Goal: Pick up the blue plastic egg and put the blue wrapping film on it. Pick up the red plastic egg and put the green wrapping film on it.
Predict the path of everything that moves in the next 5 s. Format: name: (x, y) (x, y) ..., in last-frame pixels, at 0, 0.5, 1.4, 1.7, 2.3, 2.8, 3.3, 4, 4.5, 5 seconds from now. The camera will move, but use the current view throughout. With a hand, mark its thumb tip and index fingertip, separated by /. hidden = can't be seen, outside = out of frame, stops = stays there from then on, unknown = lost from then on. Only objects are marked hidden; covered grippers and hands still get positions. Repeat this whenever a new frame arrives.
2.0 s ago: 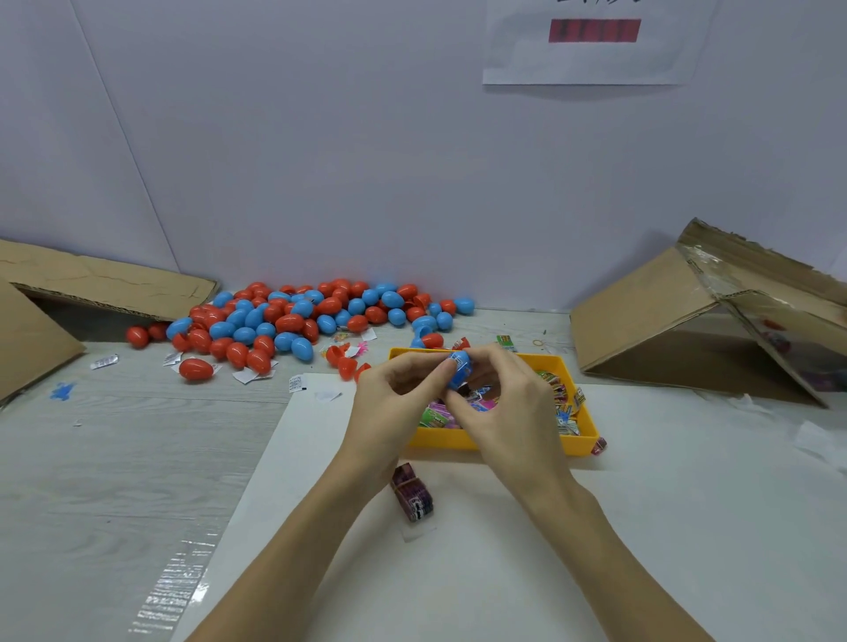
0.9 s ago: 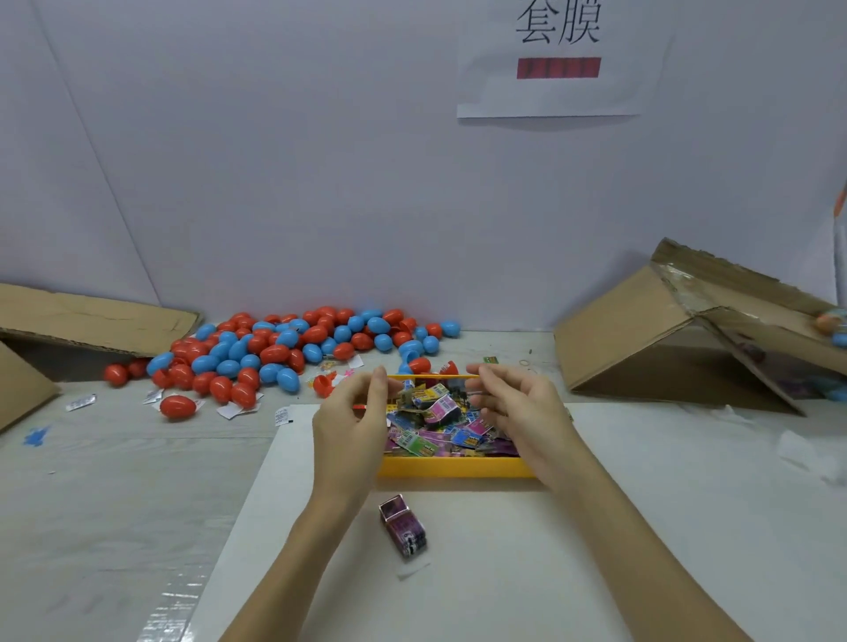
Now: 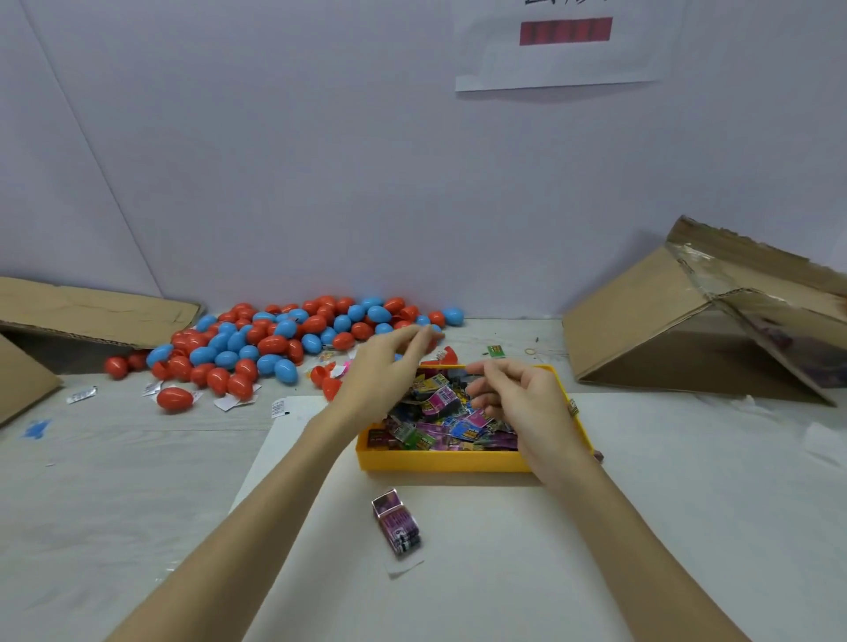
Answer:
red plastic egg: (417, 371) (420, 380) (395, 363) (376, 369) (387, 373) (402, 385) (400, 393) (390, 402) (399, 384) (404, 410)
green wrapping film: hidden hidden hidden hidden (434, 409) (433, 395) (451, 407) (429, 398) (449, 394) (436, 397)
left hand: (432, 329)/(445, 329) (432, 389)/(426, 367) (380, 356)/(398, 356) (355, 357)/(377, 348) (364, 359)/(387, 357) (397, 356)/(407, 375) (443, 431)/(443, 388) (423, 394)/(424, 388) (408, 380)/(412, 357) (428, 404)/(435, 394)
right hand: (488, 365)/(468, 368) (442, 383)/(428, 365) (443, 383)/(430, 402) (409, 413)/(407, 448) (442, 411)/(424, 398) (442, 390)/(431, 395) (453, 371)/(427, 405) (436, 399)/(431, 396) (455, 384)/(447, 401) (438, 406)/(423, 407)

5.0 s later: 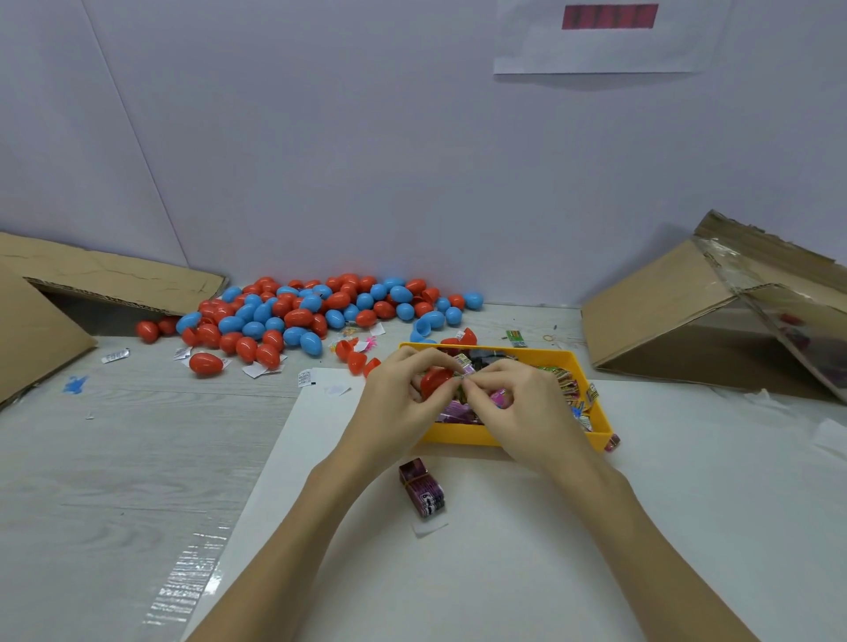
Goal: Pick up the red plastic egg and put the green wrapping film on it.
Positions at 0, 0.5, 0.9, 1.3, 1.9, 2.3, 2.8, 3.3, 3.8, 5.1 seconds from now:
red plastic egg: (435, 383) (442, 368) (450, 369) (447, 366) (453, 357) (452, 356) (453, 355) (455, 354) (457, 357) (454, 376)
green wrapping film: (464, 373) (478, 368) (473, 365) (475, 364) (470, 349) (468, 348) (467, 347) (473, 349) (473, 365) (469, 377)
left hand: (457, 379)/(464, 370) (460, 372)/(443, 350) (466, 377)/(453, 353) (461, 370)/(450, 345) (452, 361)/(451, 342) (450, 356)/(452, 339) (450, 355)/(452, 337) (468, 376)/(454, 326) (461, 376)/(457, 321) (452, 395)/(463, 356)
right hand: (466, 382)/(451, 382) (484, 358)/(481, 373) (483, 353)/(469, 365) (485, 350)/(469, 366) (472, 363)/(477, 342) (472, 361)/(478, 336) (472, 360)/(476, 334) (469, 362)/(473, 342) (470, 354)/(456, 351) (442, 374)/(460, 367)

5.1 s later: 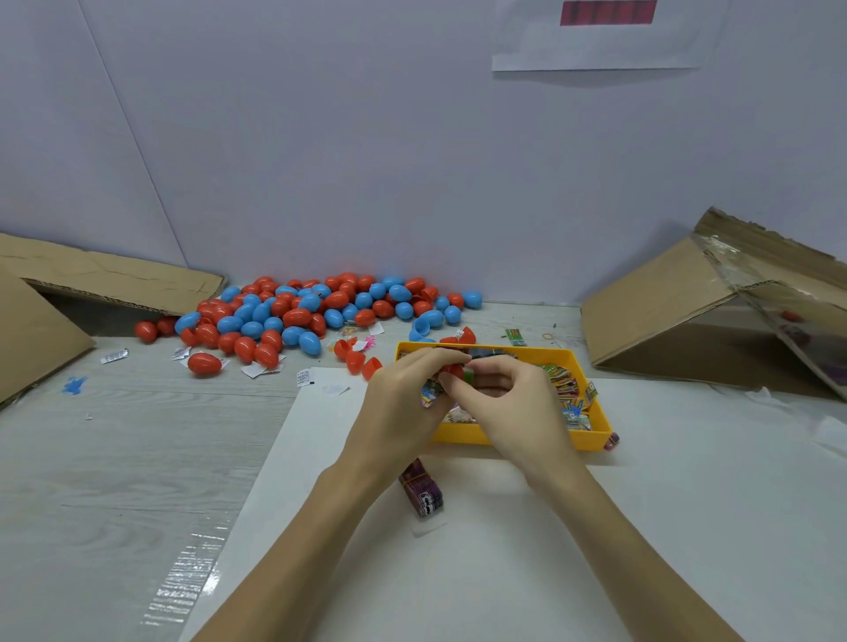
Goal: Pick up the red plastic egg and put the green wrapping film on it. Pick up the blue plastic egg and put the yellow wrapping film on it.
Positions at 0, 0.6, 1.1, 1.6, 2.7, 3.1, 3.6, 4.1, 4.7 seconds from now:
red plastic egg: (453, 375) (455, 371) (731, 234) hidden hidden hidden hidden hidden hidden
green wrapping film: (467, 376) (465, 371) (731, 231) hidden hidden hidden hidden hidden hidden
blue plastic egg: (310, 344) (310, 344) (310, 344) (310, 344) (337, 325) (449, 367) (448, 365) (412, 344) (403, 342)
left hand: (450, 394)/(461, 354) (453, 396)/(460, 348) (420, 357)/(420, 341) (323, 354)/(322, 335) (341, 336)/(343, 314) (449, 385)/(444, 346) (447, 378)/(447, 345) (409, 349)/(414, 325) (389, 350)/(419, 323)
right hand: (441, 373)/(458, 366) (444, 369)/(453, 354) (679, 235)/(656, 233) (518, 354)/(502, 360) (499, 363)/(492, 364) (472, 364)/(458, 334) (459, 359)/(453, 341) (471, 359)/(460, 386) (448, 381)/(446, 409)

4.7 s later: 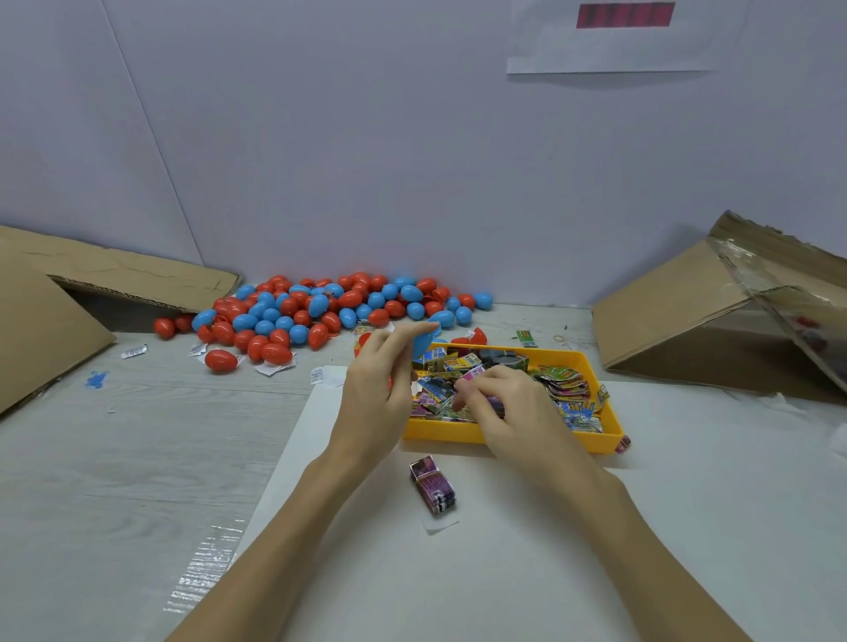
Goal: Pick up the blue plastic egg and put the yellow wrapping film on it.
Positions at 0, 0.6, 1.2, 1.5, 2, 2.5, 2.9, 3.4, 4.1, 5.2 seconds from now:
blue plastic egg: (421, 343) (429, 346) (427, 356) (433, 378) (431, 363) (454, 370) (454, 371) (454, 362) (461, 361) (465, 356)
yellow wrapping film: hidden (478, 397) (488, 353) (473, 358) (485, 363) (480, 371) (480, 373) (474, 363) (479, 358) (478, 375)
left hand: (402, 350)/(432, 324) (411, 353)/(442, 329) (440, 360)/(442, 336) (468, 363)/(467, 375) (452, 364)/(449, 334) (466, 386)/(461, 351) (458, 378)/(464, 341) (456, 378)/(450, 342) (456, 377)/(457, 340) (468, 372)/(467, 330)
right hand: (460, 381)/(457, 409) (489, 384)/(469, 359) (497, 354)/(496, 351) (484, 355)/(482, 349) (492, 353)/(485, 361) (487, 359)/(482, 381) (487, 361)/(484, 384) (473, 364)/(471, 358) (483, 348)/(476, 350) (480, 351)/(458, 355)

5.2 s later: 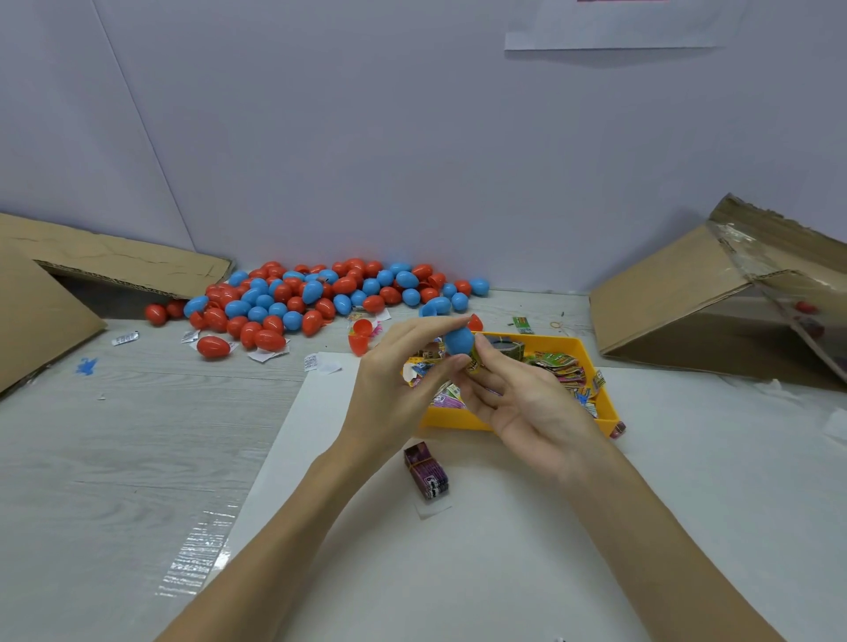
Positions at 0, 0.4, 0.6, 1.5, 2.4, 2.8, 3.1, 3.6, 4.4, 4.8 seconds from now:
blue plastic egg: (458, 340) (457, 343) (460, 345) (452, 354) (452, 357) (460, 354) (455, 347) (469, 346) (462, 353) (700, 235)
yellow wrapping film: (472, 360) (465, 361) (463, 360) (468, 352) (464, 357) (463, 352) (453, 347) (470, 345) (461, 353) (702, 235)
left hand: (463, 357)/(461, 315) (451, 346)/(463, 319) (449, 346)/(462, 323) (452, 368)/(460, 329) (448, 374)/(454, 342) (463, 377)/(465, 333) (468, 364)/(466, 335) (461, 360)/(463, 332) (452, 366)/(454, 332) (435, 347)/(441, 344)
right hand: (474, 336)/(452, 341) (467, 336)/(439, 357) (464, 339)/(434, 360) (445, 354)/(447, 351) (437, 356)/(460, 347) (439, 367)/(461, 331) (467, 336)/(462, 316) (491, 336)/(476, 323) (473, 347)/(469, 333) (668, 250)/(648, 225)

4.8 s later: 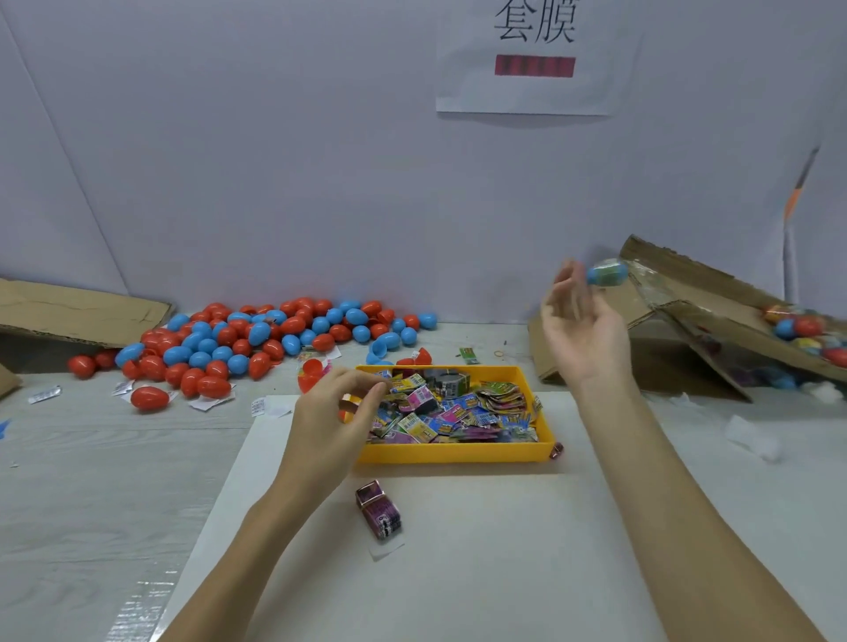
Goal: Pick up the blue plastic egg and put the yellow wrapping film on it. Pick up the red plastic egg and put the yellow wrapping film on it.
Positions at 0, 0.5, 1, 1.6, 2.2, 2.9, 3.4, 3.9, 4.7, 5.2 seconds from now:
red plastic egg: (259, 365) (259, 365) (259, 365) (302, 359) (407, 382) (379, 376) (370, 382) (370, 399) (368, 391) (374, 377)
yellow wrapping film: hidden hidden hidden hidden hidden hidden (418, 426) (402, 406) (396, 390) (421, 384)
left hand: (382, 386)/(388, 382) (375, 403)/(379, 397) (313, 389)/(309, 364) (309, 365)/(315, 353) (416, 398)/(400, 360) (387, 381)/(385, 351) (375, 381)/(383, 360) (392, 392)/(402, 394) (389, 381)/(393, 383) (384, 382)/(394, 354)
right hand: (584, 287)/(566, 266) (480, 362)/(465, 363) (458, 374)/(449, 380) (455, 372)/(447, 379) (419, 376)/(413, 373) (426, 377)/(417, 391) (421, 418)/(411, 415) (404, 413)/(422, 405) (403, 391)/(403, 379) (429, 372)/(424, 393)

